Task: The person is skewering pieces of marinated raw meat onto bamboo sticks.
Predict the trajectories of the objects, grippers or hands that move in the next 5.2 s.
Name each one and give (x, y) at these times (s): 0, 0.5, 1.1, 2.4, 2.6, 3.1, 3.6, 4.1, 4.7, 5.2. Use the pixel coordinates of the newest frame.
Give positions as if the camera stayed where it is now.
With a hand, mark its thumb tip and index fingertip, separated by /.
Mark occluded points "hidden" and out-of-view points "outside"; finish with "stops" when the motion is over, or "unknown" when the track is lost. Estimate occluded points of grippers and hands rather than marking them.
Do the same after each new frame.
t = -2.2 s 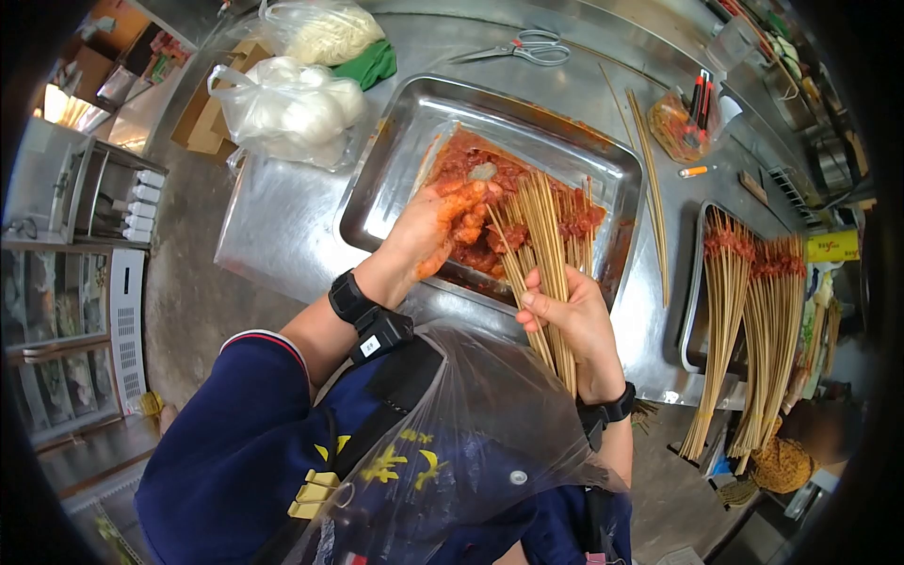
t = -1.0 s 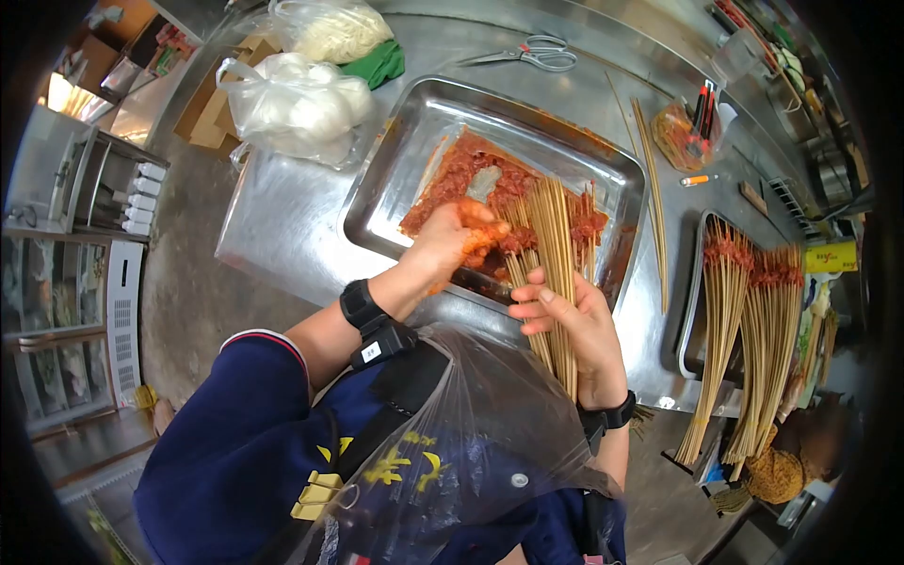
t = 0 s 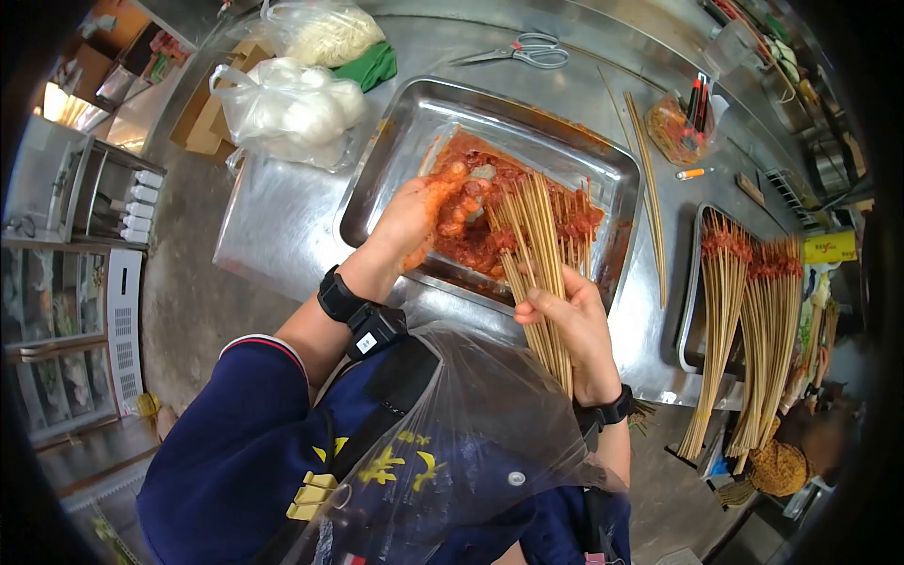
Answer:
marinated meat piece: hidden hidden hidden hidden hidden (474, 192) (481, 184) (486, 201) (499, 232) (508, 228)
left hand: (457, 174)/(479, 188) (468, 171)/(489, 184) (481, 180)/(498, 181) (431, 210)/(432, 202) (429, 223)/(432, 218) (467, 181)/(482, 184) (473, 178)/(489, 177) (471, 191)/(488, 192) (498, 226)/(508, 226) (510, 220)/(509, 228)
right hand: (533, 289)/(525, 269) (533, 291)/(527, 275) (530, 290)/(529, 282) (554, 276)/(540, 265) (550, 281)/(538, 264) (533, 291)/(528, 275) (528, 292)/(526, 276) (527, 293)/(525, 277) (533, 293)/(530, 274) (538, 295)/(527, 282)

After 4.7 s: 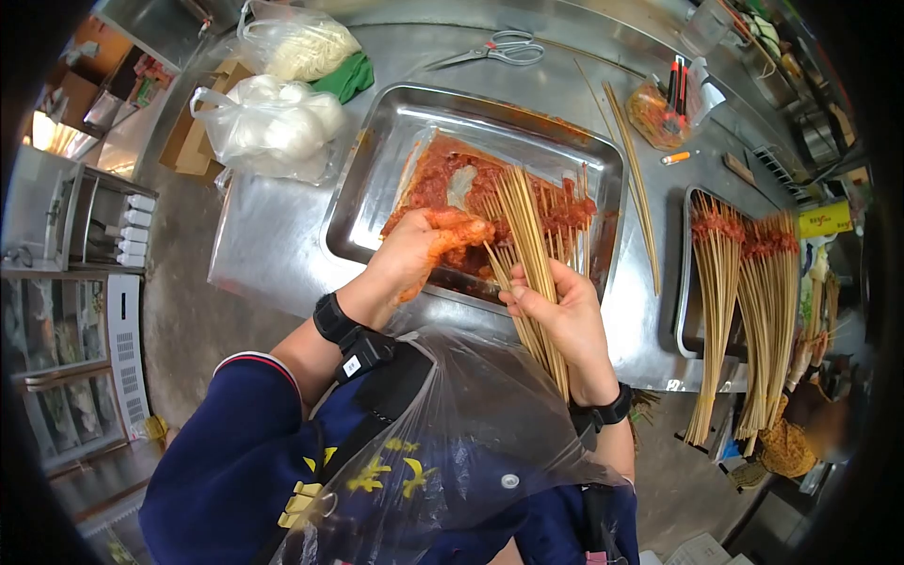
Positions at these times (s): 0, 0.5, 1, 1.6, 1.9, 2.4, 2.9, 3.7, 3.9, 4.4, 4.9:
marinated meat piece: hidden hidden hidden (440, 191) (448, 192) (450, 190) (476, 233) hidden hidden hidden hidden
marinated meat piece: hidden hidden hidden hidden hidden hidden hidden hidden hidden (441, 187) (458, 199)
left hand: (477, 225)/(488, 225) (490, 218)/(490, 227) (424, 233)/(426, 225) (430, 186)/(446, 196) (431, 176)/(454, 191) (444, 173)/(465, 187) (471, 227)/(478, 228) (426, 218)/(429, 212) (430, 224)/(432, 216) (429, 179)/(446, 182) (447, 191)/(467, 194)
right hand: (518, 290)/(515, 271) (523, 291)/(511, 279) (534, 278)/(518, 265) (517, 287)/(509, 266) (512, 295)/(517, 281) (507, 297)/(517, 284) (505, 295)/(513, 281) (531, 276)/(516, 264) (529, 278)/(514, 264) (509, 292)/(509, 277) (507, 296)/(509, 280)

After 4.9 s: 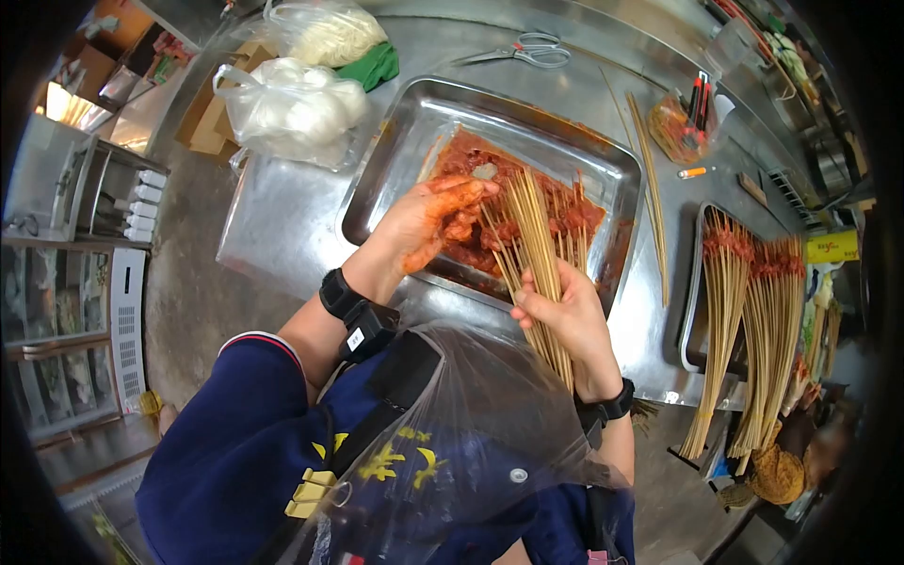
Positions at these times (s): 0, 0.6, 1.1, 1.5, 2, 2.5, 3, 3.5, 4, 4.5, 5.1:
bundle of bamboo skewers: (542, 263) (547, 262) (562, 260) (558, 259) (539, 261) (540, 261) (541, 263) (543, 263) (545, 261) (550, 259) (541, 259)
marinated meat piece: (480, 195) (501, 231) hidden hidden hidden hidden hidden hidden hidden hidden hidden
marinated meat piece: hidden hidden hidden hidden (463, 182) (471, 183) (480, 191) (494, 218) (505, 231) hidden hidden
left hand: (471, 186)/(489, 191) (498, 223)/(499, 232) (449, 233)/(454, 222) (456, 234)/(461, 222) (459, 180)/(471, 179) (467, 180)/(476, 177) (469, 179)/(485, 192) (492, 211)/(500, 215) (500, 220)/(492, 231) (439, 232)/(446, 216) (455, 189)/(463, 193)
right hand: (522, 295)/(525, 280) (531, 284)/(530, 265) (551, 271)/(540, 263) (546, 273)/(537, 262) (519, 290)/(520, 274) (521, 288)/(520, 274) (521, 291)/(520, 277) (523, 290)/(523, 273) (527, 289)/(527, 272) (542, 274)/(526, 260) (531, 281)/(522, 262)

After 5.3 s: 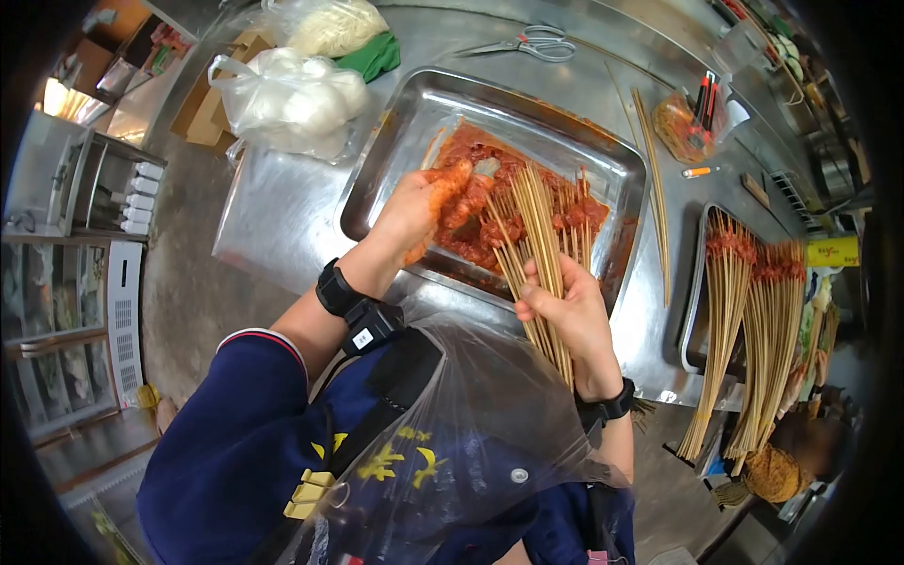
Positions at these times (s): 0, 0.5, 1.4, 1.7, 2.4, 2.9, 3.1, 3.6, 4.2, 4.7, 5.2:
bundle of bamboo skewers: (547, 260) (546, 261) (558, 259) (558, 259) (544, 260) (543, 261) (545, 260) (547, 261) (552, 260) (572, 258) (556, 260)
marinated meat piece: hidden hidden hidden hidden (472, 185) (470, 182) (472, 182) (485, 196) (510, 226) hidden hidden
left hand: (465, 170)/(484, 182) (475, 174)/(488, 182) (469, 208)/(464, 199) (449, 243)/(455, 233) (462, 169)/(488, 186) (469, 168)/(487, 181) (470, 169)/(485, 180) (483, 189)/(494, 197) (510, 217)/(513, 221) (472, 250)/(464, 230) (462, 196)/(469, 198)
right hand: (528, 285)/(528, 268) (529, 286)/(527, 271) (548, 268)/(535, 254) (549, 268)/(536, 256) (523, 289)/(525, 272) (525, 288)/(523, 272) (527, 288)/(525, 273) (527, 286)/(526, 275) (534, 286)/(532, 271) (565, 266)/(555, 257) (543, 278)/(539, 263)

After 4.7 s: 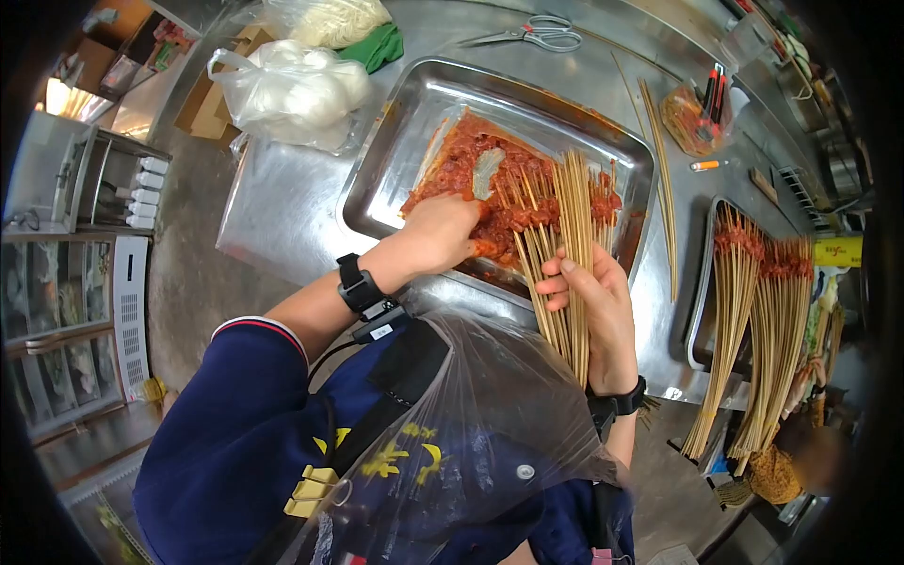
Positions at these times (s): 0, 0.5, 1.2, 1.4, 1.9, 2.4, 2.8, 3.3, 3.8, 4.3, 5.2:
bundle of bamboo skewers: (578, 250) (561, 252) (548, 252) (546, 252) (554, 254) (551, 253) (568, 249) (553, 253) (551, 253) (552, 252) (569, 249)
marinated meat piece: hidden (460, 189) (474, 167) (481, 176) (506, 218) (509, 219) hidden hidden hidden hidden hidden
marinated meat piece: hidden hidden hidden hidden hidden hidden hidden (477, 170) (483, 169) (488, 200) hidden
left hand: (476, 241)/(468, 221) (466, 186)/(473, 189) (464, 155)/(482, 166) (470, 166)/(486, 170) (498, 211)/(509, 212) (510, 202)/(519, 205) (477, 172)/(481, 177) (465, 156)/(492, 171) (468, 158)/(494, 166) (483, 194)/(500, 198) (493, 196)/(485, 199)
right hand: (570, 259)/(560, 249) (548, 270)/(543, 255) (523, 284)/(529, 270) (523, 284)/(529, 270) (530, 280)/(535, 262) (530, 282)/(534, 267) (557, 262)/(545, 249) (532, 281)/(535, 265) (525, 286)/(535, 274) (528, 282)/(534, 270) (554, 267)/(548, 252)

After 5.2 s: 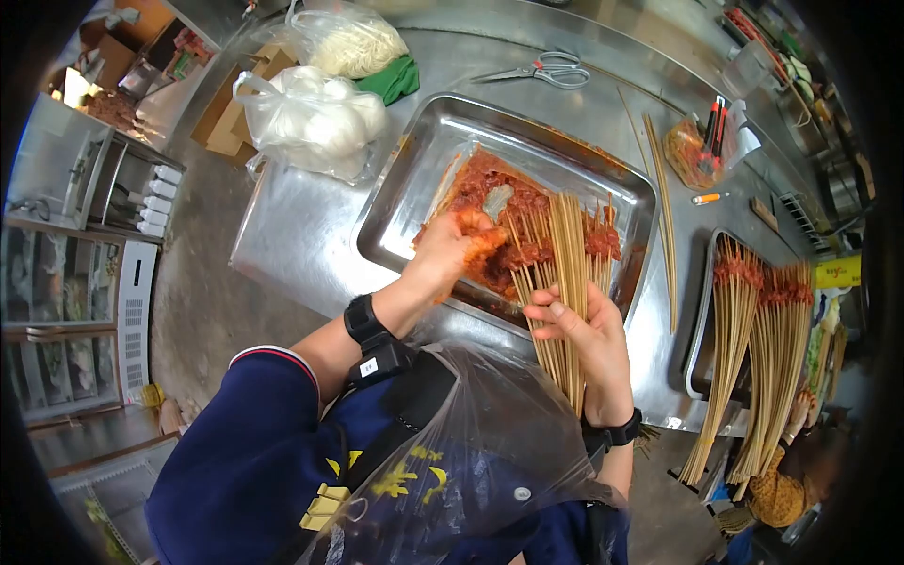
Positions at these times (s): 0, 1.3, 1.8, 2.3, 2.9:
bundle of bamboo skewers: (571, 284) (566, 285) (564, 286) (563, 286) (551, 284)
left hand: (501, 232)/(493, 235) (456, 241)/(462, 232) (448, 255)/(450, 252) (461, 257)/(467, 246) (468, 208)/(482, 211)

